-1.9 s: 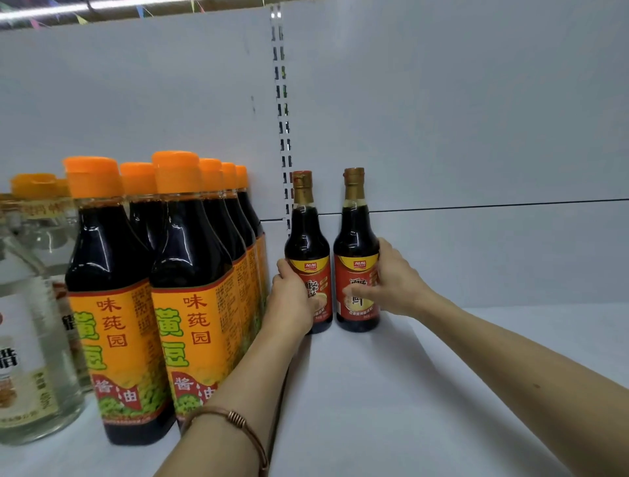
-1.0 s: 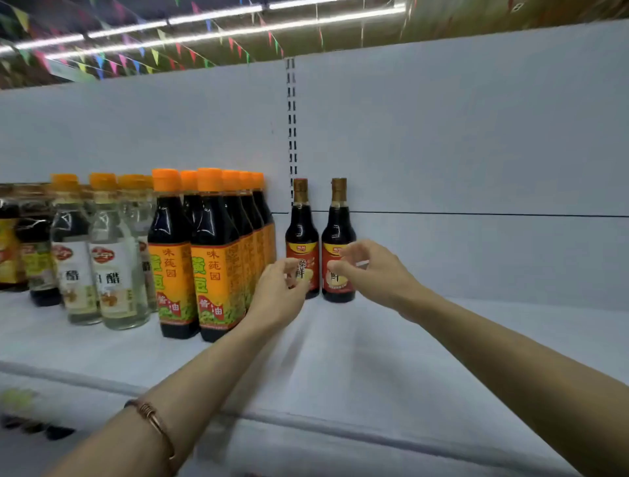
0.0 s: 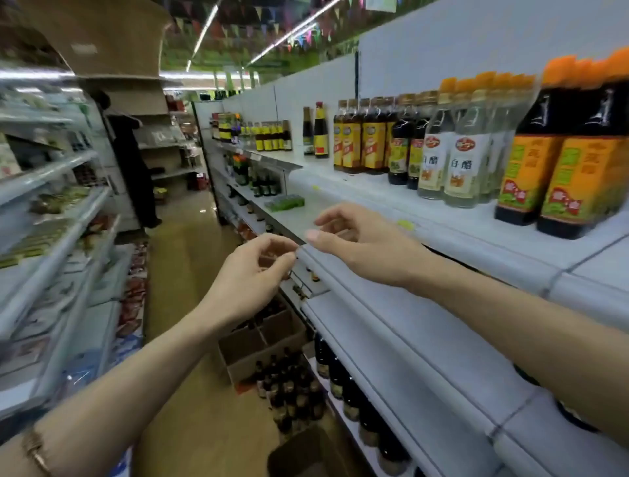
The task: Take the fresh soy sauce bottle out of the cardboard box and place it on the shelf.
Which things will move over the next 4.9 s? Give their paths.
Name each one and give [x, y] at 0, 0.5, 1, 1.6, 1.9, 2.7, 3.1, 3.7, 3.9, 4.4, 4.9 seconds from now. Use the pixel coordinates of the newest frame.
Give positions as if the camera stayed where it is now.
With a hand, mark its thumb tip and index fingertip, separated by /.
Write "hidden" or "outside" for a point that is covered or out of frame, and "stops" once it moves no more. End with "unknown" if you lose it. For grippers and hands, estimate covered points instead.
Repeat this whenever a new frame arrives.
dark soy sauce bottle with red label: hidden hidden hidden hidden [263, 305] [263, 305] [263, 305] [265, 309] [266, 311] [260, 312] [252, 292]
dark soy sauce bottle with red label: hidden hidden hidden hidden [265, 311] [265, 311] [265, 311] [267, 314] [270, 318] [263, 315] [258, 292]
left hand: [296, 250]/[303, 247] [174, 265]/[181, 266] [160, 234]/[163, 232] [186, 225]/[189, 226] [211, 229]/[213, 230] [249, 271]/[252, 271] [255, 299]/[263, 295] [263, 311]/[267, 307] [265, 315]/[268, 309] [263, 313]/[264, 313] [257, 292]/[257, 293]
right hand: [304, 225]/[311, 218] [171, 241]/[183, 244] [165, 216]/[170, 219] [190, 211]/[196, 214] [213, 218]/[220, 222] [252, 263]/[259, 268] [257, 291]/[265, 295] [263, 313]/[270, 313] [265, 316]/[275, 315] [261, 312]/[265, 313] [258, 288]/[259, 290]

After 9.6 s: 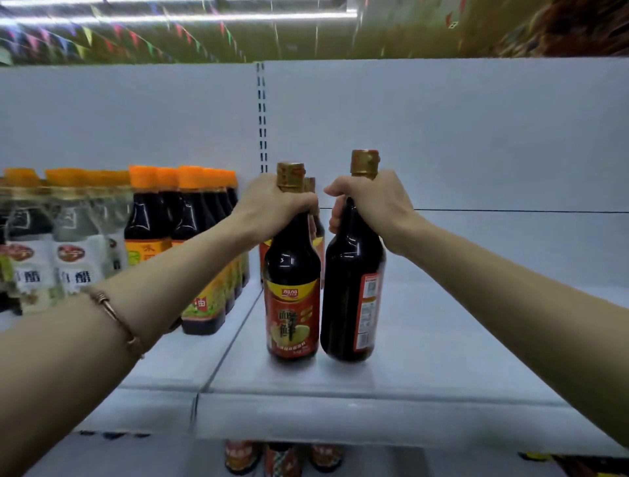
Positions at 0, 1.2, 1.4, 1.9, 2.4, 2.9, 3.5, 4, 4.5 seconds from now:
dark soy sauce bottle with red label: [292, 273] [282, 260] [266, 255] [265, 254] [274, 248] [268, 245] stops
dark soy sauce bottle with red label: [355, 268] [329, 260] [318, 256] [311, 254] [313, 250] [312, 247] [308, 247] stops
left hand: [319, 205]/[308, 214] [306, 269]/[276, 234] [287, 264]/[249, 233] [283, 288]/[248, 249] [290, 280]/[258, 247] [281, 275]/[250, 245] [283, 276]/[252, 247] [283, 275]/[247, 255] [261, 303]/[264, 294]
right hand: [329, 191]/[333, 213] [310, 203]/[321, 218] [304, 209]/[316, 217] [301, 231]/[318, 227] [301, 233]/[322, 223] [299, 232]/[321, 220] [293, 233]/[318, 220] [296, 242]/[326, 239] [277, 277]/[280, 293]

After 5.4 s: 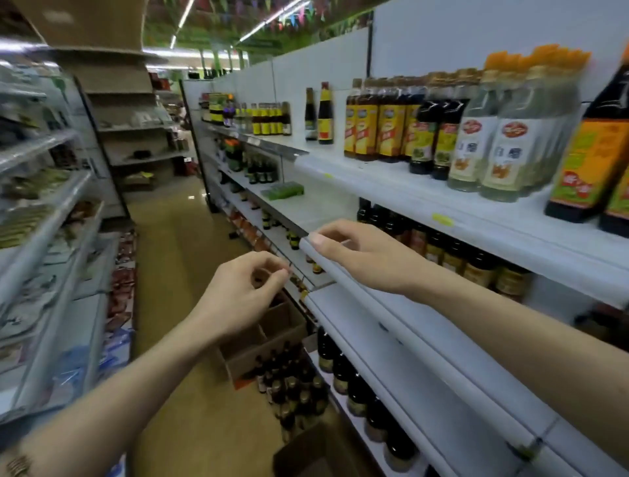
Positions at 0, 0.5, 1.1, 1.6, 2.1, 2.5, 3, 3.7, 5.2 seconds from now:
dark soy sauce bottle with red label: hidden hidden hidden hidden [252, 292] [252, 292] [252, 292] [255, 300] [239, 242]
dark soy sauce bottle with red label: hidden hidden hidden hidden [263, 278] [263, 278] [263, 278] [272, 292] [242, 224]
left hand: [287, 268]/[294, 272] [189, 257]/[193, 253] [185, 229]/[187, 227] [208, 227]/[212, 227] [225, 240]/[231, 236] [243, 261]/[248, 259] [254, 291]/[259, 284] [257, 304]/[260, 300] [245, 239]/[246, 243]
right hand: [306, 230]/[304, 239] [195, 228]/[202, 232] [191, 205]/[196, 209] [215, 212]/[222, 216] [239, 231]/[248, 233] [249, 255]/[259, 258] [264, 288]/[275, 290] [275, 300]/[282, 301] [256, 237]/[253, 242]

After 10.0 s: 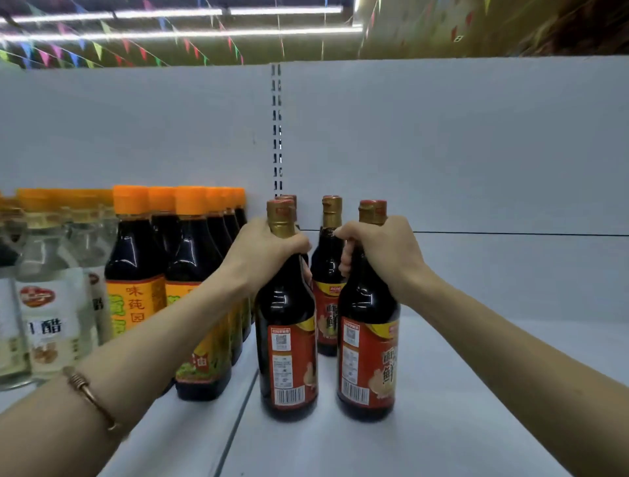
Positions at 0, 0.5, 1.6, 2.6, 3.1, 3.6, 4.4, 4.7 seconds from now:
dark soy sauce bottle with red label: [286, 317] [282, 314] [273, 312] [275, 301] [275, 300] [276, 303] [279, 322] [279, 322]
dark soy sauce bottle with red label: [369, 317] [360, 315] [343, 314] [332, 301] [333, 302] [333, 304] [340, 323] [340, 323]
left hand: [309, 240]/[303, 254] [309, 233]/[300, 234] [293, 333]/[264, 267] [289, 317]/[276, 268] [289, 317]/[275, 269] [287, 320]/[264, 258] [238, 476]/[241, 442] unknown
right hand: [338, 232]/[348, 251] [339, 233]/[342, 246] [335, 282]/[344, 261] [317, 275]/[333, 252] [314, 279]/[334, 255] [310, 282]/[337, 250] [275, 470]/[296, 390] unknown

